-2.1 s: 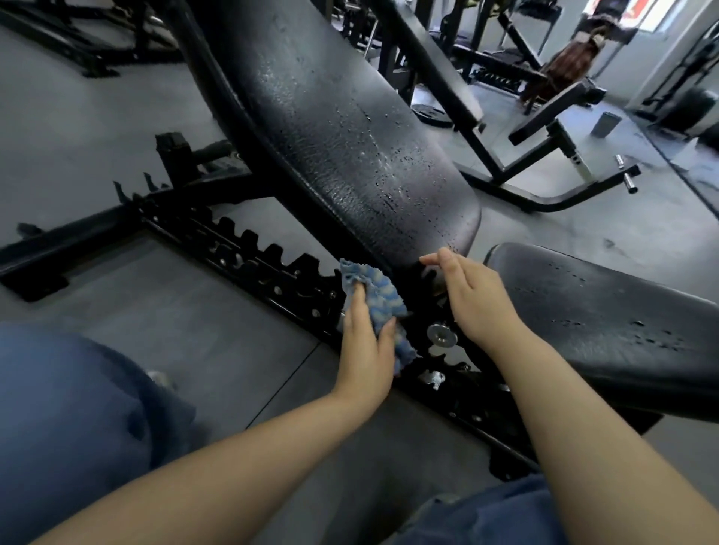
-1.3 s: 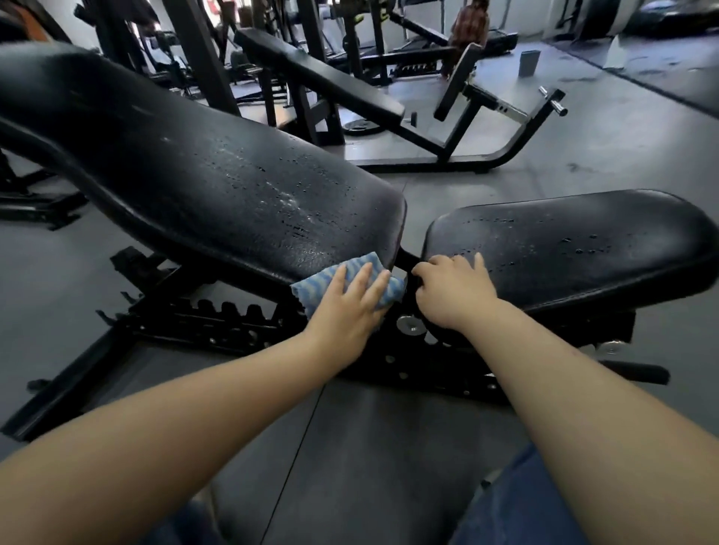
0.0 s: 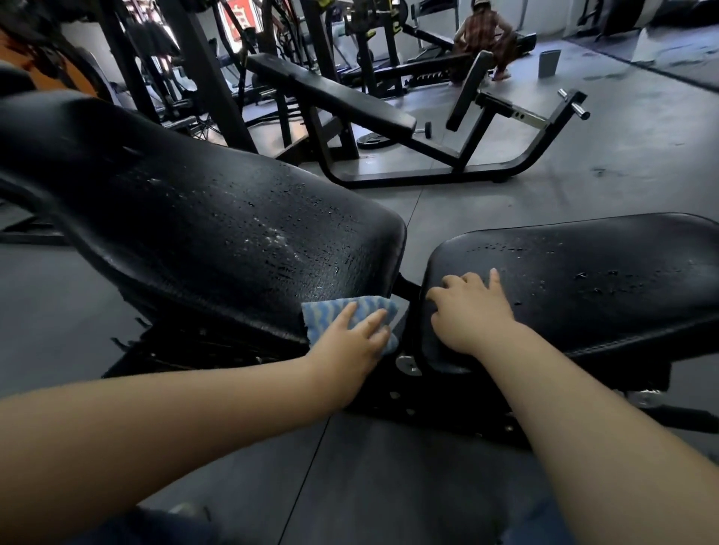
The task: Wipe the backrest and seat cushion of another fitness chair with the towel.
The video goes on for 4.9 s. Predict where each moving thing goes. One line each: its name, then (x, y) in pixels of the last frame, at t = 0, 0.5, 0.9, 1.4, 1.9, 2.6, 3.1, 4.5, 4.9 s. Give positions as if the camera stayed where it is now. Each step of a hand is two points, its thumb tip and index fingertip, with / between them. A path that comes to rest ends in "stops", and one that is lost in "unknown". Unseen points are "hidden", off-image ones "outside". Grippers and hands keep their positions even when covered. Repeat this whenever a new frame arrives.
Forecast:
blue and white zigzag towel: (343, 320) (357, 312) (372, 270) (365, 277) (339, 322) (444, 324) (438, 307) (434, 272) (419, 338)
left hand: (366, 363)/(385, 338) (380, 353)/(397, 314) (396, 315)/(409, 277) (398, 317)/(400, 293) (359, 352)/(391, 321) (471, 375)/(467, 302) (370, 353)/(388, 313) (370, 343)/(389, 315) (380, 352)/(394, 302)
right hand: (436, 304)/(429, 293) (438, 328)/(435, 315) (436, 325)/(435, 315) (440, 315)/(436, 312) (446, 336)/(432, 333) (470, 300)/(454, 287) (406, 341)/(412, 298) (411, 308)/(414, 290) (408, 382)/(420, 371)

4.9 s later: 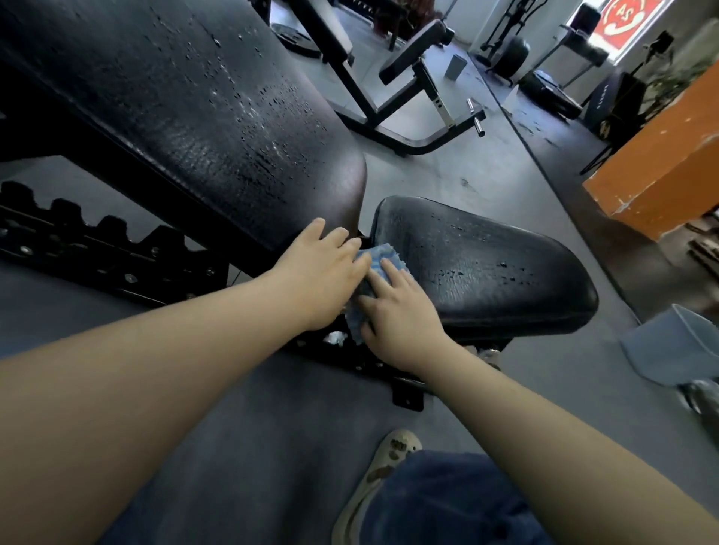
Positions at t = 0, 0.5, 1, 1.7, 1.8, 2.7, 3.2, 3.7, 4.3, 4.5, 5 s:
blue and white zigzag towel: (376, 281) (471, 321) (457, 311) (550, 308) (559, 308) (458, 326) (434, 339) (373, 288) (394, 302) (395, 311) (410, 323)
left hand: (350, 286)/(374, 241) (391, 324)/(421, 281) (396, 316)/(413, 295) (428, 335)/(461, 308) (419, 336)/(452, 310) (383, 333)/(413, 296) (353, 357)/(372, 313) (371, 312)/(355, 287) (378, 292)/(350, 287) (384, 322)/(358, 305) (408, 333)/(365, 306)
right hand: (362, 319)/(361, 310) (484, 356)/(461, 326) (432, 331)/(438, 301) (542, 293)/(574, 310) (555, 293)/(586, 311) (440, 309)/(481, 336) (417, 350)/(443, 318) (381, 326)/(359, 293) (418, 334)/(390, 302) (420, 333)/(379, 313) (442, 332)/(398, 324)

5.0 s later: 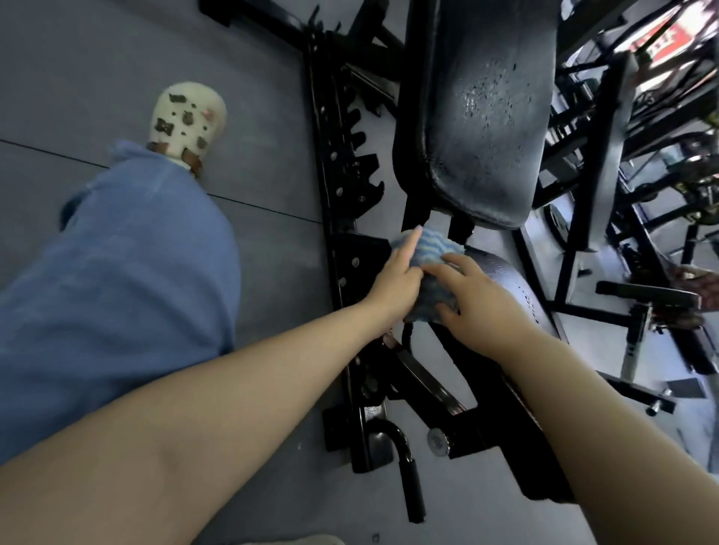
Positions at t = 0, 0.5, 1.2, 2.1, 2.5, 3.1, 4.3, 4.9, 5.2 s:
blue and white zigzag towel: (428, 270) (427, 278) (462, 338) (588, 472) (604, 472) (611, 436) (634, 471) (593, 432) (567, 409)
left hand: (419, 272)/(419, 226) (439, 298)/(404, 261) (486, 387)/(445, 327) (530, 498)/(574, 480) (556, 493)/(575, 465) (627, 452)/(637, 430) (655, 502)/(626, 485) (590, 461)/(594, 420) (553, 460)/(575, 412)
right hand: (439, 304)/(421, 260) (456, 321)/(431, 283) (504, 411)/(486, 373) (581, 544)/(581, 507) (594, 478)/(613, 484) (615, 432)/(610, 405) (626, 468)/(622, 445) (601, 388)/(584, 371) (566, 353)/(558, 328)

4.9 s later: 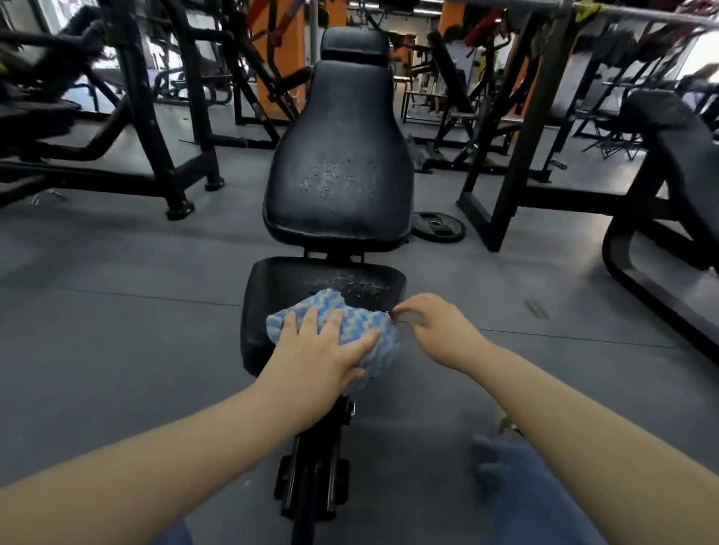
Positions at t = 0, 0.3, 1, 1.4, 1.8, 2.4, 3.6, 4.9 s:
blue and white zigzag towel: (335, 334) (344, 333) (376, 299) (389, 287) (386, 291) (389, 272) (301, 270) (399, 286)
left hand: (356, 375)/(364, 336) (361, 405)/(370, 343) (401, 321)/(404, 282) (404, 307)/(404, 272) (402, 312)/(404, 280) (408, 273)/(379, 253) (361, 266)/(336, 274) (395, 333)/(397, 298)
right hand: (418, 322)/(392, 309) (421, 315)/(389, 289) (419, 279)/(393, 273) (423, 279)/(398, 274) (424, 268)/(399, 264) (397, 250)/(385, 257) (316, 272)/(293, 263) (408, 294)/(395, 293)

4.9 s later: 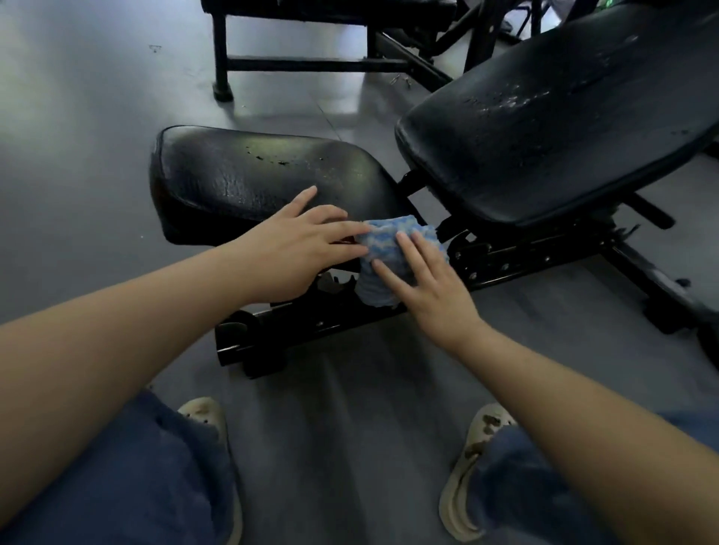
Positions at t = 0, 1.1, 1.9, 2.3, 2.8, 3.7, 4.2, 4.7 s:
blue and white zigzag towel: (399, 257) (283, 225) (207, 195) (214, 217) (376, 233) (363, 203) (310, 212) (195, 160)
left hand: (299, 268)/(354, 251) (115, 242)/(186, 231) (97, 201)/(117, 153) (140, 190)/(173, 169) (278, 220)/(291, 194) (252, 176)/(257, 190) (208, 155)/(236, 154) (120, 130)/(142, 106)
right hand: (409, 281)/(377, 253) (294, 260)/(253, 223) (169, 228)/(162, 186) (219, 256)/(183, 225) (360, 231)/(369, 198) (337, 195)/(358, 174) (269, 216)/(286, 178) (149, 155)/(158, 119)

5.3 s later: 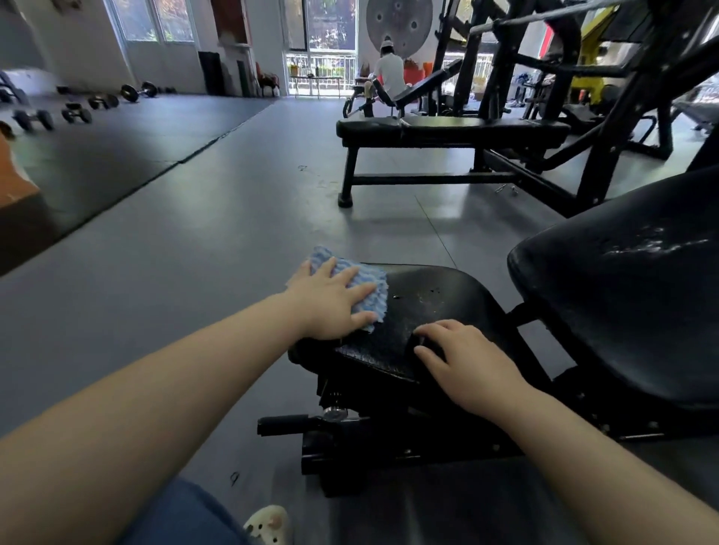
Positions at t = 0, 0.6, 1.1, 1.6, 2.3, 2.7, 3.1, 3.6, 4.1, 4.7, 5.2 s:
blue and white zigzag towel: (348, 287) (365, 273) (372, 325) (385, 325) (399, 338) (452, 321) (470, 323) (454, 345) (482, 334) (419, 346) (483, 344)
left hand: (376, 311)/(375, 277) (383, 284)/(387, 266) (412, 352)/(408, 314) (420, 341)/(414, 308) (431, 371)/(429, 328) (485, 340)/(484, 313) (503, 346)/(504, 318) (431, 342)/(444, 327) (414, 359)/(429, 323) (374, 301)/(395, 295) (378, 312)/(379, 309)
right hand: (413, 339)/(410, 323) (422, 329)/(409, 321) (440, 334)/(417, 322) (449, 339)/(438, 354) (486, 355)/(451, 336) (512, 350)/(492, 333) (519, 345)/(508, 322) (450, 340)/(468, 335) (460, 337)/(481, 311) (371, 341)/(386, 305) (443, 337)/(460, 311)

